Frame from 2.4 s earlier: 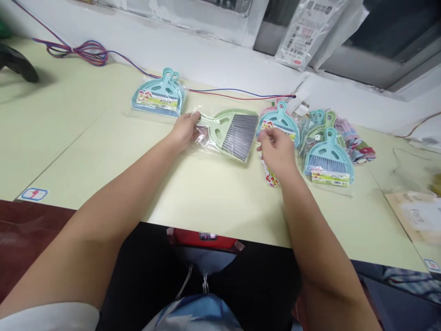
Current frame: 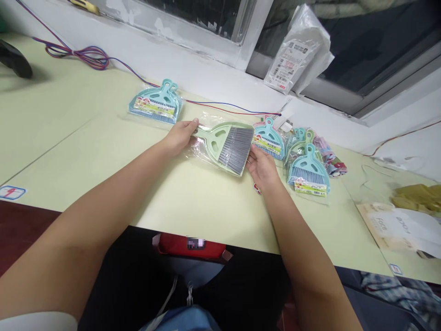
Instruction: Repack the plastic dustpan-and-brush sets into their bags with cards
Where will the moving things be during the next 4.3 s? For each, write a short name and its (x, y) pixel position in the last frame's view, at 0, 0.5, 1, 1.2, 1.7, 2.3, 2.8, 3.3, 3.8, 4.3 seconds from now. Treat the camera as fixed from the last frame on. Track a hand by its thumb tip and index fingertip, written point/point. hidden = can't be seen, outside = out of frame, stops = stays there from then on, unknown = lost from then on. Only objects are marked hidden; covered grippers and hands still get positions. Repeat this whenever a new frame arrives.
green dustpan and brush set: (227, 145) (219, 141) (213, 141) (208, 145) (206, 150) (199, 138) (200, 141) (200, 140) (202, 144) (206, 148)
clear plastic bag: (220, 144) (222, 144) (216, 144) (212, 148) (210, 154) (202, 140) (205, 143) (205, 143) (207, 146) (209, 150)
colorful label card: (257, 188) (257, 188) (259, 179) (258, 179) (255, 168) (242, 161) (240, 162) (234, 167) stops
left hand: (200, 117)/(203, 128) (191, 109)/(194, 123) (186, 109)/(189, 119) (183, 111)/(187, 121) (185, 114)/(184, 126) (226, 158)/(219, 150) (220, 162)/(220, 154) (218, 159)/(220, 156) (224, 163)/(228, 161) (229, 167)/(232, 166)
right hand: (250, 143)/(248, 147) (248, 147)/(253, 148) (253, 168)/(265, 169) (252, 176)/(263, 178) (249, 165)/(257, 156) (244, 152)/(247, 157) (243, 154)/(244, 157) (236, 159)/(234, 162) (235, 160)/(236, 164) (237, 156)/(236, 162)

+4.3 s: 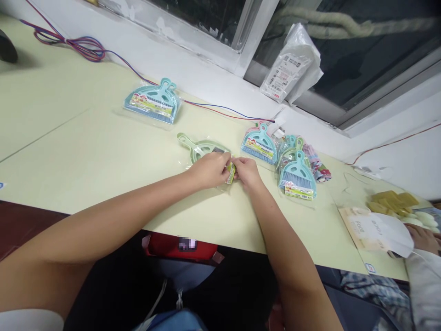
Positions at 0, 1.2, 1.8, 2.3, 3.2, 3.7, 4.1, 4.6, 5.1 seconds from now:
green dustpan and brush set: (203, 150) (205, 153) (207, 160) stops
clear plastic bag: (206, 152) (209, 155) (209, 165) stops
colorful label card: (231, 172) (231, 169) (223, 165) (221, 163) stops
left hand: (225, 170)/(227, 168) (229, 179)/(225, 178) (185, 129)/(182, 134) (187, 131)/(184, 139) stops
right hand: (232, 159)/(232, 165) (228, 159)/(230, 163) (226, 162)/(228, 163) (226, 161)/(226, 162) (220, 162)/(223, 163) (219, 162)/(221, 164) (225, 162)/(226, 164) (226, 162)/(227, 164) (228, 158)/(227, 166)

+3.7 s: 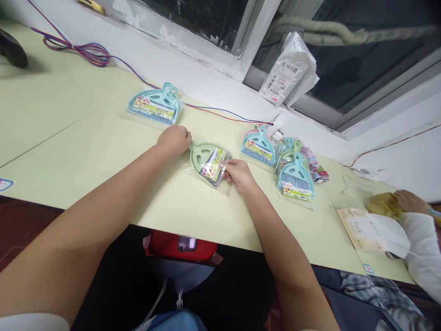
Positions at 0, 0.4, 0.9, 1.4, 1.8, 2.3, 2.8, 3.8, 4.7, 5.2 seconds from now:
left hand: (190, 134)/(186, 142) (188, 134)/(185, 142) (189, 134)/(185, 142) (188, 134)/(185, 143) (189, 134)/(186, 142) (190, 134)/(185, 143) (190, 134)/(185, 143) (193, 133)/(192, 136) (207, 156)/(215, 160) (202, 139)/(207, 137)
right hand: (219, 163)/(221, 165) (225, 164)/(225, 165) (226, 163)/(227, 165) (228, 160)/(227, 167) (232, 158)/(228, 163) (225, 160)/(221, 165) (228, 161)/(226, 164) (226, 163)/(224, 165) (224, 161)/(223, 168) (237, 164)/(240, 176)

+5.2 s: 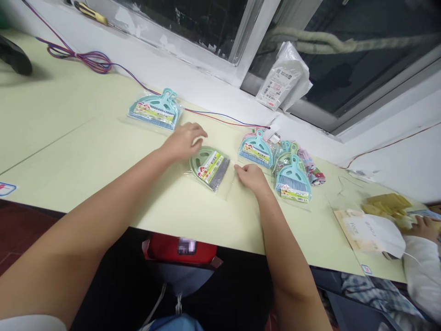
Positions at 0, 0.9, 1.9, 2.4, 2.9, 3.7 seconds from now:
green dustpan and brush set: (208, 166) (205, 166) (138, 143) (147, 117) (146, 116) (153, 114)
clear plastic bag: (212, 170) (208, 169) (138, 151) (145, 123) (144, 122) (152, 121)
colorful label card: (210, 166) (207, 167) (138, 148) (143, 121) (143, 122) hidden
left hand: (201, 143)/(206, 140) (187, 135)/(181, 144) (144, 112)/(143, 112) (162, 87)/(151, 84) (159, 97)/(142, 89) (180, 111)/(167, 87)
right hand: (236, 166)/(239, 178) (225, 183)/(230, 188) (237, 171)/(238, 176) (238, 171)/(239, 176) (238, 171)/(239, 175) (243, 161)/(241, 164)

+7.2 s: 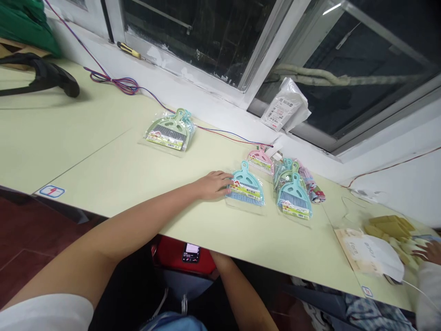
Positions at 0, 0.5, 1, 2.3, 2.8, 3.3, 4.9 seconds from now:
blue dustpan: (245, 187) (243, 185) (243, 186) (231, 186) (224, 186) (221, 183) (244, 186)
small blue brush: (245, 188) (243, 186) (243, 187) (232, 188) (225, 188) (222, 185) (245, 187)
clear plastic bag: (245, 193) (243, 191) (242, 192) (233, 192) (226, 191) (222, 188) (204, 173)
colorful label card: (245, 191) (243, 190) (243, 191) (234, 190) (227, 191) (224, 186) (251, 187)
left hand: (231, 191)/(236, 185) (231, 188)/(234, 186) (231, 188)/(233, 186) (231, 186)/(221, 191) (212, 158)/(211, 152) (210, 159)/(207, 156) (203, 151)/(202, 149)

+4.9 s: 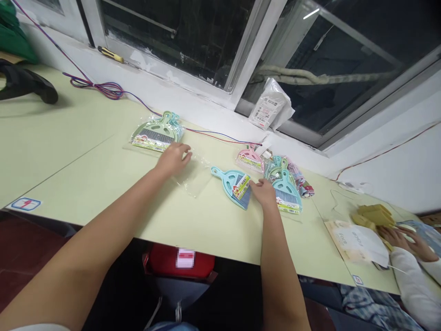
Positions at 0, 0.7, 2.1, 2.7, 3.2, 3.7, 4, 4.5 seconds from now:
blue dustpan: (236, 186) (230, 184) (214, 197) (202, 198) stops
small blue brush: (237, 187) (232, 185) (230, 194) (240, 206) (241, 201) (241, 201) (241, 201) (236, 204)
clear plastic bag: (192, 175) (185, 165) stops
colorful label card: (242, 187) (239, 181) hidden (232, 179) stops
left hand: (191, 153)/(191, 151) (216, 176)/(220, 171) (214, 164)/(217, 151) (204, 165)/(206, 159) (167, 139)/(166, 150) (173, 145)/(169, 156) (177, 141)/(175, 149) (192, 170)/(210, 165)
right hand: (249, 181)/(253, 181) (234, 185)/(234, 180) (222, 175)/(223, 173) (238, 193)/(239, 192) (256, 176)/(255, 183) (249, 182)/(249, 188) (249, 178)/(249, 182) (236, 192)/(238, 189)

